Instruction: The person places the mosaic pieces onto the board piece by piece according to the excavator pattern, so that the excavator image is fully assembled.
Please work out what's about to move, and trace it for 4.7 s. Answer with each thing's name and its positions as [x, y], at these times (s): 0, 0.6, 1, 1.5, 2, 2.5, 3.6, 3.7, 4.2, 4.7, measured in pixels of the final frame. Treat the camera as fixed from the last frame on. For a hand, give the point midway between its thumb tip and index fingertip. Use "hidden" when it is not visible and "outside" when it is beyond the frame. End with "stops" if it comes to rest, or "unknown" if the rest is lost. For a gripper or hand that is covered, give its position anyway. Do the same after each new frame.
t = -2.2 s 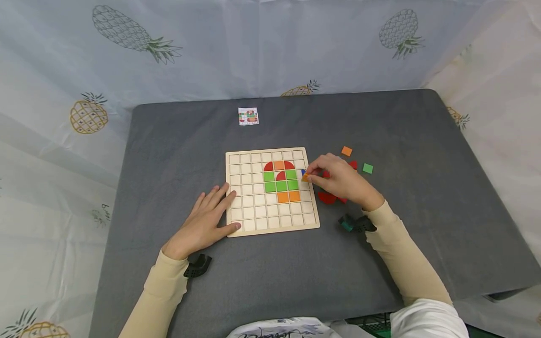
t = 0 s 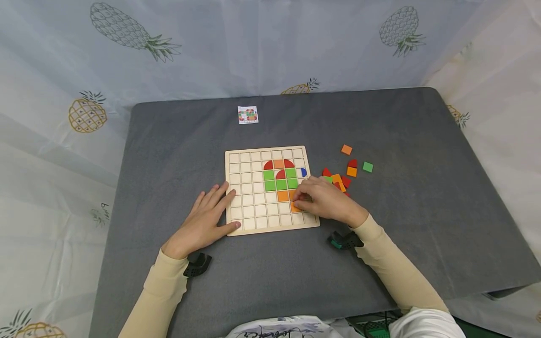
orange square tile: [336, 178] hidden hidden hidden [335, 170] [330, 163] [284, 204] stops
right hand: [295, 206] [327, 175] [335, 173] [337, 172] [338, 168] [331, 166] [282, 208] [282, 209] stops

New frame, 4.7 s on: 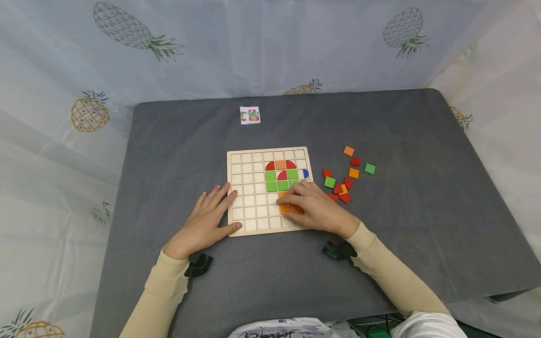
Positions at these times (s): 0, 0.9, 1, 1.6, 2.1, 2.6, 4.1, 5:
light orange square tile: [349, 150] [349, 150] [349, 150] [348, 150] [346, 152] [335, 159] [306, 183] [305, 184]
right hand: [282, 213] [306, 183] [315, 173] [351, 148] [348, 152] [335, 160] [304, 186] [318, 173]

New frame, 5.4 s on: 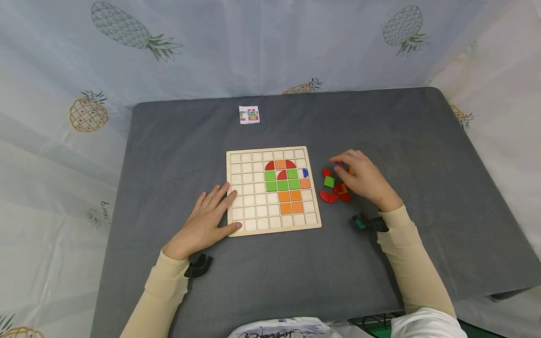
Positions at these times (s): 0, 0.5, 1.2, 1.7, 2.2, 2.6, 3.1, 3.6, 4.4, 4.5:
red quarter-circle tile: [326, 172] [326, 174] [334, 170] [317, 176] [307, 193] stops
right hand: [334, 167] [331, 172] [332, 174] [317, 182] [309, 195] [308, 196] [307, 195] [316, 180] [337, 188] [337, 189]

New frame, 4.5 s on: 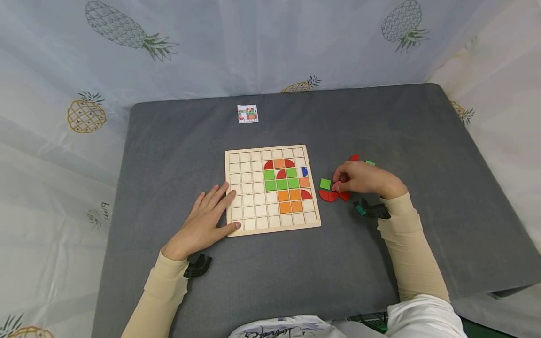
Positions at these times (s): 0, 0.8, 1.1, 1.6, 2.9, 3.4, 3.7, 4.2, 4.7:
red quarter-circle tile: [338, 186] [326, 164] [317, 185] [308, 202] stops
right hand: [337, 188] [326, 168] [317, 189] [312, 204] [306, 215] [308, 209] [326, 187] [357, 160] [356, 158]

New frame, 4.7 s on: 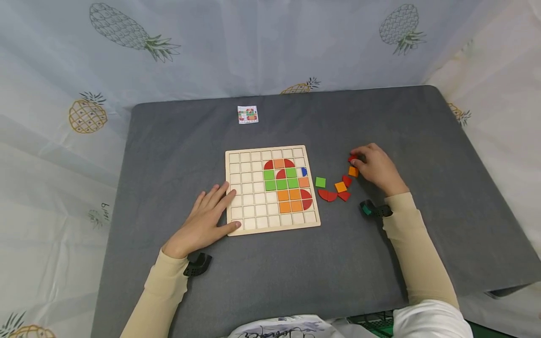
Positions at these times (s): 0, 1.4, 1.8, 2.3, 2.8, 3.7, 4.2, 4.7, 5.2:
red quarter-circle tile: [353, 158] [281, 160] [274, 177] [272, 189] [270, 196] stops
right hand: [355, 158] [282, 162] [275, 180] [272, 189] [270, 196] [270, 197] [286, 177] [331, 174] [348, 177]

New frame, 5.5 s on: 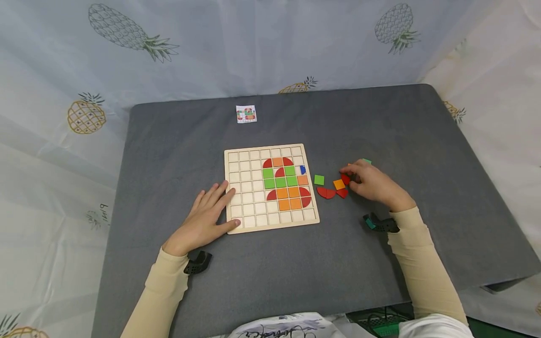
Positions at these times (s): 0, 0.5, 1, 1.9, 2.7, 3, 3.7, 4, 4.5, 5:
red quarter-circle tile: [346, 178] [346, 175] [325, 173] [273, 204] stops
right hand: [347, 178] [345, 178] [323, 177] [269, 210] [269, 209] [270, 208] [273, 197] [285, 186] [312, 172] [338, 160]

